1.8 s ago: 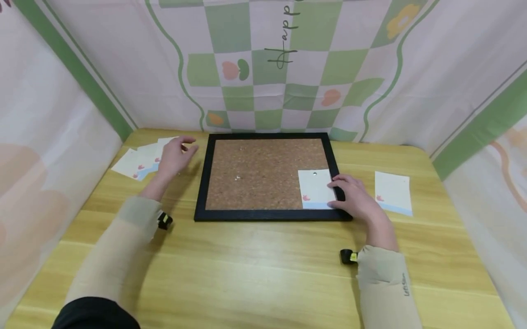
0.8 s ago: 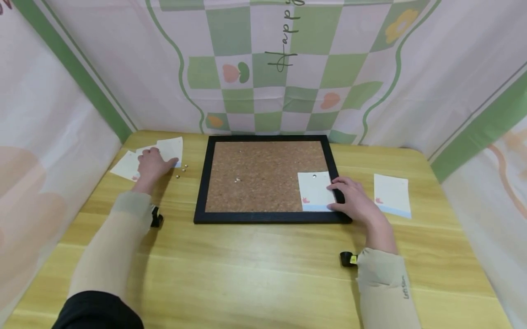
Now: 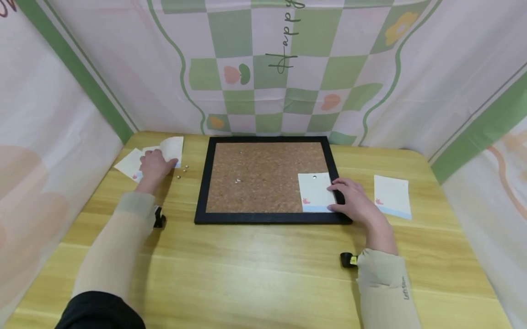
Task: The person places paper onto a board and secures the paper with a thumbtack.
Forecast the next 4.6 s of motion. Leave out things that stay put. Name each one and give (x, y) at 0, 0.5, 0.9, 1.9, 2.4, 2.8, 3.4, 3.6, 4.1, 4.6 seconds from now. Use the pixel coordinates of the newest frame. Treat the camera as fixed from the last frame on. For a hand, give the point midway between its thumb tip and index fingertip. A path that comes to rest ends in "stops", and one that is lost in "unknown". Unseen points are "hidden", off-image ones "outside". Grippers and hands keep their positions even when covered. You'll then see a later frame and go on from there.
white note paper with blue stripe: (172, 150) (172, 148) (170, 148) (180, 136) (202, 142) (221, 151) (249, 166) (256, 168) (272, 176) (276, 180)
left hand: (179, 159) (178, 152) (175, 150) (179, 136) (202, 143) (220, 153) (249, 167) (255, 168) (271, 174) (275, 177)

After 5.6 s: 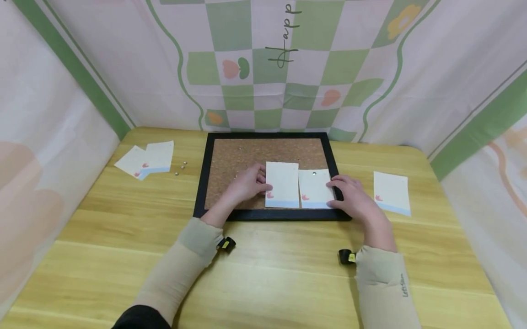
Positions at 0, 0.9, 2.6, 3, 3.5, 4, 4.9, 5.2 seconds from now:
left hand: (280, 179) (281, 183) (284, 186) (284, 187) (284, 187) (268, 173) (198, 160) (189, 164)
right hand: (338, 193) (311, 193) (306, 199) stops

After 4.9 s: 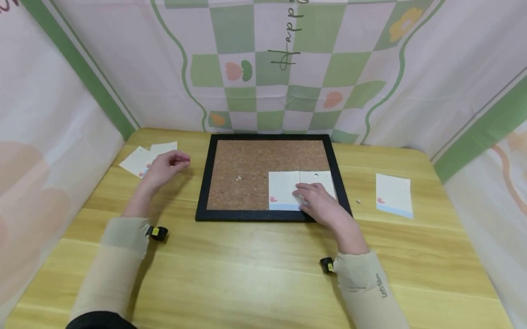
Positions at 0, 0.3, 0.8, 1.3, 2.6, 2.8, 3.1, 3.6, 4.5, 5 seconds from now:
small metal thumbtack: hidden hidden (180, 174) (180, 174) (192, 172) (198, 170) (205, 168) (220, 168) (247, 170) (259, 173)
left hand: (201, 161) (192, 165) (192, 174) (193, 173) (202, 170) (208, 169) (215, 169) (229, 170) (257, 169) (271, 173)

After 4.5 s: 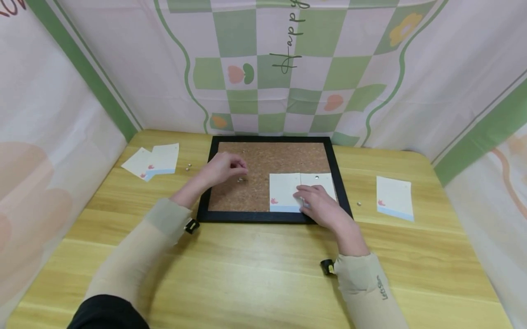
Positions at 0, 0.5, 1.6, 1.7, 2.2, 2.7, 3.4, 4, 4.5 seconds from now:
small metal thumbtack: (248, 172) (260, 175) (283, 176) stops
left hand: (258, 171) (272, 174) (293, 175) (294, 176) stops

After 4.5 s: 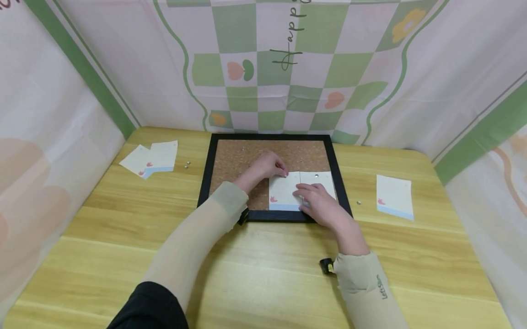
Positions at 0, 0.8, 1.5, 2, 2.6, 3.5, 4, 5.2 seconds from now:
left hand: (298, 173) (297, 172) (297, 173) (297, 173) (297, 173) (296, 172) (292, 170) (246, 170)

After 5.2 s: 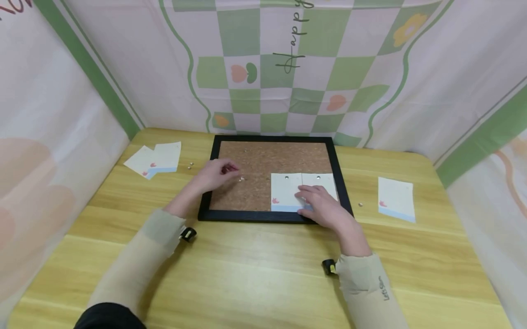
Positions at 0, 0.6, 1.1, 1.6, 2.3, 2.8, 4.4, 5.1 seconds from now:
white note paper with blue stripe: (166, 157) (166, 157) (166, 157) (167, 155) (167, 156) (168, 155) (167, 151) (189, 144)
left hand: (249, 172) (207, 159) (176, 156) (170, 159) (172, 165) (174, 167) (165, 145) (189, 141)

